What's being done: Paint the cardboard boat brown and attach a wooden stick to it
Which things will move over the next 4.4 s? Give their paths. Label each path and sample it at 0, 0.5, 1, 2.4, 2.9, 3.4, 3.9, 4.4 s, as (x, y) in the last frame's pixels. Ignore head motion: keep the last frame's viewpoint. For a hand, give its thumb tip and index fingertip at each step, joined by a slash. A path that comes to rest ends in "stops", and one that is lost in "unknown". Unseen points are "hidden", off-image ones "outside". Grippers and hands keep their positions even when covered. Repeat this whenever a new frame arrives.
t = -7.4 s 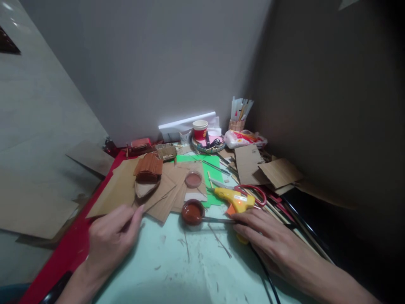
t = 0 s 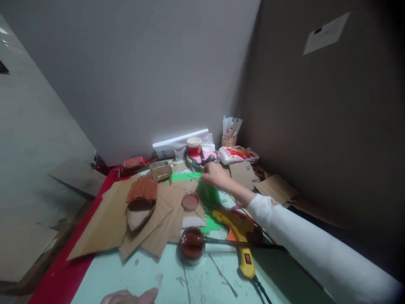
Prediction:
short pale wooden stick: hidden (185, 239) outside (195, 298) (162, 286) outside outside (135, 278)
right hand: (197, 175)/(201, 172) (194, 204)/(195, 213) (196, 301)/outside (218, 303)/outside outside outside outside outside

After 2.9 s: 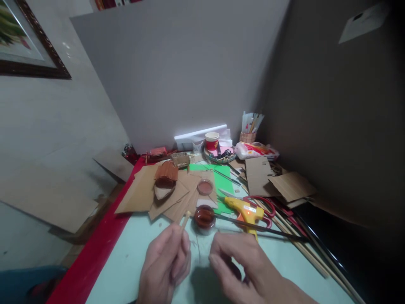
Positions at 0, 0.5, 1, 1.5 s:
short pale wooden stick: (183, 226) (198, 241) (207, 249) (164, 221)
left hand: (178, 223)/(184, 252) (192, 243)/(190, 275) (197, 246)/(198, 274) (170, 226)/(173, 233)
right hand: (215, 259)/(227, 279) (208, 243)/(204, 256) (219, 252)/(231, 276) (244, 255)/(240, 264)

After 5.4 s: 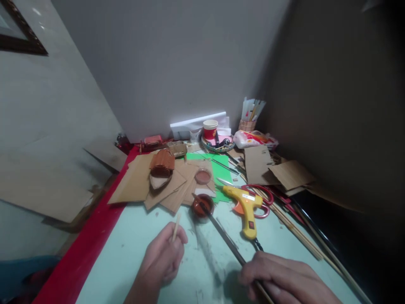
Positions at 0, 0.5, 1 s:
short pale wooden stick: (175, 231) (174, 222) (173, 225)
left hand: (186, 230)/(184, 244) (180, 224)/(183, 234) (175, 226)/(184, 234)

